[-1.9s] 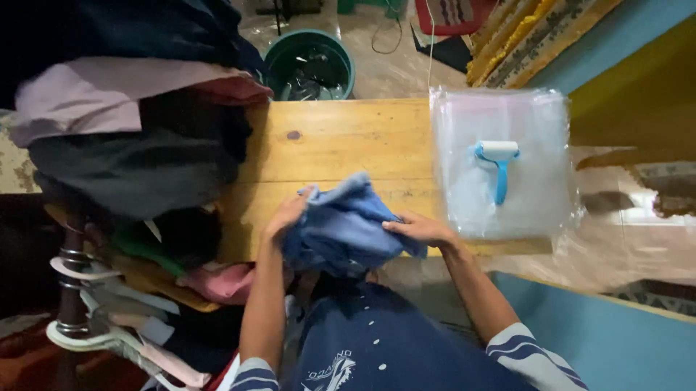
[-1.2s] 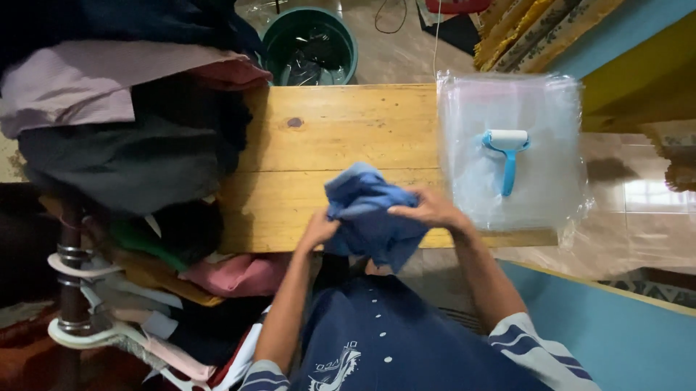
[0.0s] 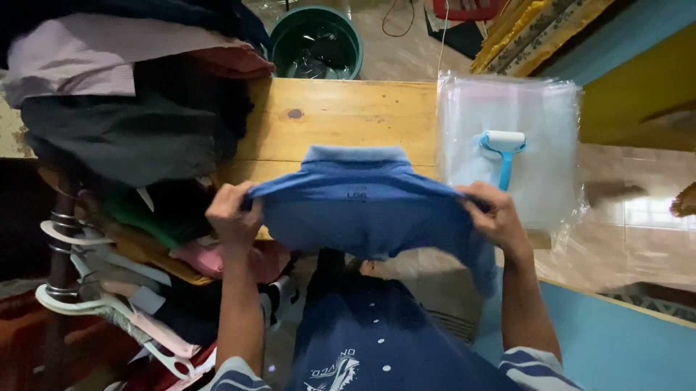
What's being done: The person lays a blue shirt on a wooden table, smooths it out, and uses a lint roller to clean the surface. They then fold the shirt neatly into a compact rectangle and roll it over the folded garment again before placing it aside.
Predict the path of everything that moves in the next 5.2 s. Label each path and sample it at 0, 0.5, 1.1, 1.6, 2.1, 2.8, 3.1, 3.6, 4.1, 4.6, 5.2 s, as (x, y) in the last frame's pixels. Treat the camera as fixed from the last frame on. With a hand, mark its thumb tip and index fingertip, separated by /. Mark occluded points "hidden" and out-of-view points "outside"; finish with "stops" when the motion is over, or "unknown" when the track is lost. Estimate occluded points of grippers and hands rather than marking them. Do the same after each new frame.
blue polo shirt: (361, 209) (351, 156) (339, 151) (344, 150) (341, 158) (344, 147) (334, 152) (330, 151) (327, 154) (325, 163) (329, 166)
left hand: (262, 186)/(259, 184) (270, 89)/(269, 78) (312, 134)/(288, 107) (311, 111)/(295, 86) (339, 172)/(328, 148) (342, 172)/(328, 145) (339, 159)/(331, 152) (328, 166)/(326, 156) (327, 190)/(319, 167) (331, 175)/(321, 171) (329, 171)/(333, 163)
right hand: (458, 200)/(448, 190) (420, 99)/(425, 88) (372, 128)/(392, 111) (391, 108)/(403, 92) (422, 124)/(429, 125) (433, 95)/(436, 83) (348, 121)/(348, 103) (384, 189)/(399, 174) (384, 206)/(391, 196) (394, 202)/(395, 204) (380, 110)/(377, 106)

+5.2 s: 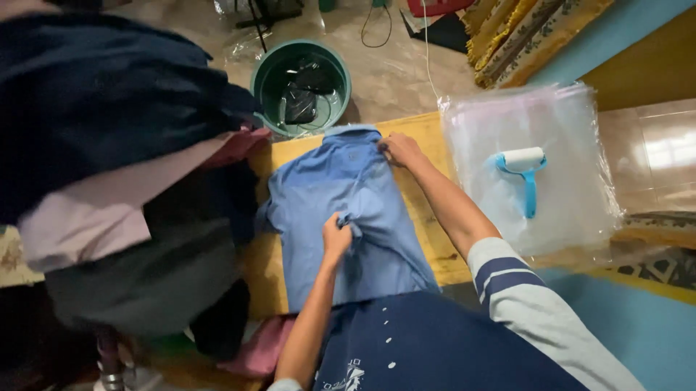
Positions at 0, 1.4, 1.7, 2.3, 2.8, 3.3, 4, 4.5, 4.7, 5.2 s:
blue polo shirt: (346, 219) (342, 215) (340, 212) (342, 209) (341, 210) (344, 210) (351, 211) (352, 206) (349, 199) (353, 207)
left hand: (347, 226)/(349, 217) (304, 204)/(302, 206) (302, 190)/(300, 191) (305, 180)/(300, 180) (315, 202)/(307, 188) (352, 246)/(341, 226) (343, 218)/(331, 210) (353, 195)/(339, 174) (352, 182)/(338, 160) (357, 207)/(353, 203)
right hand: (384, 151)/(379, 147) (384, 141)/(385, 137) (388, 131)/(389, 126) (391, 127)/(393, 125) (404, 140)/(415, 130) (380, 249)/(379, 228) (388, 217)/(387, 210) (366, 167)/(379, 144) (364, 152)/(377, 129) (401, 220)/(415, 198)

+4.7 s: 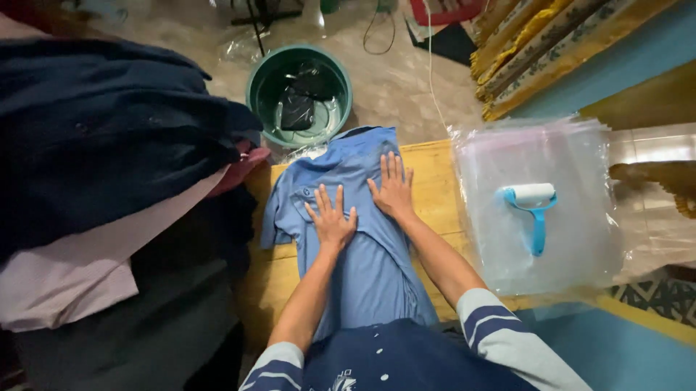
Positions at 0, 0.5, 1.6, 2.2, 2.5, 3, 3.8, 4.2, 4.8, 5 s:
blue polo shirt: (350, 228) (355, 236) (356, 241) (353, 244) (354, 242) (356, 242) (360, 239) (362, 241) (366, 241) (368, 242)
left hand: (354, 210)/(341, 186) (359, 237)/(355, 232) (402, 302)/(401, 289) (404, 310)/(397, 305) (397, 316)/(377, 305) (399, 318)/(386, 312) (387, 290)/(382, 294) (394, 313)/(386, 321) (392, 292)/(385, 298) (376, 270)/(368, 272)
right hand: (369, 179)/(382, 155) (404, 250)/(419, 228) (419, 319)/(420, 308) (423, 322)/(428, 316) (412, 304)/(416, 303) (426, 312)/(429, 309) (425, 285)/(429, 287) (433, 308)/(436, 307) (437, 305)/(438, 307) (438, 266)/(431, 263)

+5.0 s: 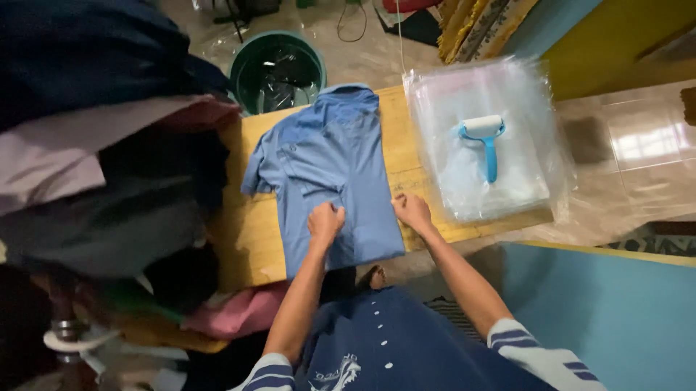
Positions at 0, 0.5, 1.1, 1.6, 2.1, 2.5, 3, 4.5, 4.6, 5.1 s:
blue polo shirt: (332, 182) (329, 179) (331, 173) (332, 167) (333, 174) (330, 175) (328, 176) (335, 172) (335, 171) (328, 174)
left hand: (341, 209)/(334, 213) (361, 117)/(356, 113) (375, 99)/(370, 99) (301, 141)/(290, 132) (313, 163)/(302, 166) (296, 157)/(283, 148) (297, 142)/(302, 138) (365, 113)/(368, 112) (366, 114)/(368, 113) (330, 132)/(329, 126)
right hand: (398, 199)/(394, 200) (370, 148)/(371, 135) (353, 173)/(365, 151) (352, 151)/(358, 131) (351, 112)/(361, 90) (298, 207)/(303, 193) (313, 186)/(314, 185) (382, 164)/(388, 164) (380, 162)/(386, 164) (342, 177)/(344, 159)

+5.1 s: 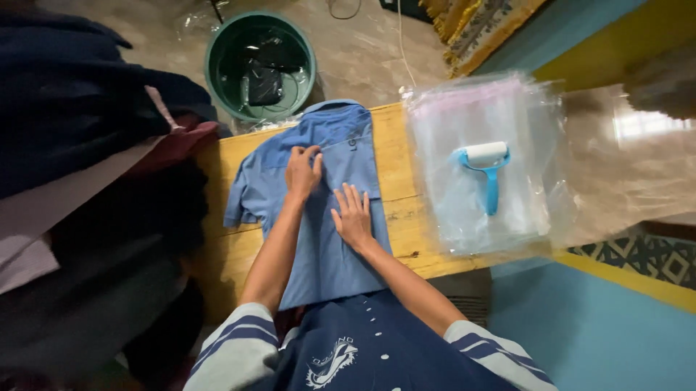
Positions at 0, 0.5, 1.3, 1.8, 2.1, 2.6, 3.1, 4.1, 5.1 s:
left hand: (319, 156)/(318, 149) (339, 156)/(338, 136) (353, 137)/(336, 111) (305, 206)/(281, 189) (254, 197)/(229, 185) (239, 186)/(227, 177) (348, 204)/(340, 181) (298, 210)/(281, 190) (317, 242)/(301, 220)
right hand: (333, 209)/(335, 190) (347, 179)/(353, 154) (340, 189)/(354, 163) (342, 208)/(344, 182) (340, 207)/(345, 182) (337, 200)/(357, 179) (362, 263)/(373, 241) (329, 183)/(336, 158) (348, 208)/(359, 184)

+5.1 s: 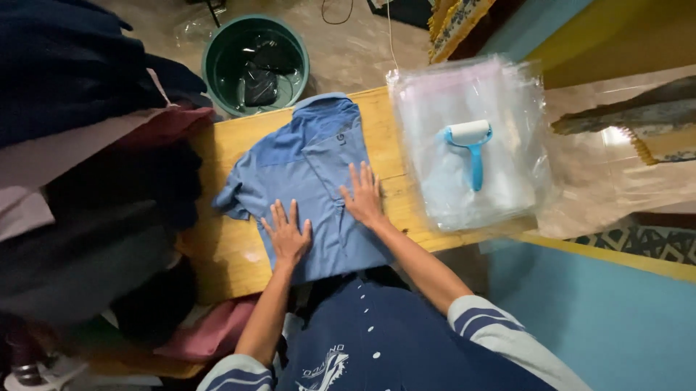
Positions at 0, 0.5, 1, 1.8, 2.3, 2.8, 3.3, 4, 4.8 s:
blue and white lint roller: (471, 144) (470, 142) (338, 161) (344, 133) (306, 156) (346, 120) (252, 174) (279, 170) (358, 252)
left hand: (310, 222)/(294, 201) (363, 200)/(356, 185) (342, 178)/(344, 180) (349, 147)/(347, 144) (300, 166)/(299, 166) (344, 137)/(339, 135) (259, 187)/(254, 192) (287, 186)/(283, 190) (365, 269)/(369, 275)
right hand: (340, 187)/(350, 164) (466, 166)/(480, 155) (351, 210)/(350, 192) (341, 201)/(351, 175) (344, 189)/(360, 167) (337, 192)/(353, 171) (323, 150)/(334, 127) (367, 171)/(376, 155) (386, 262)/(386, 244)

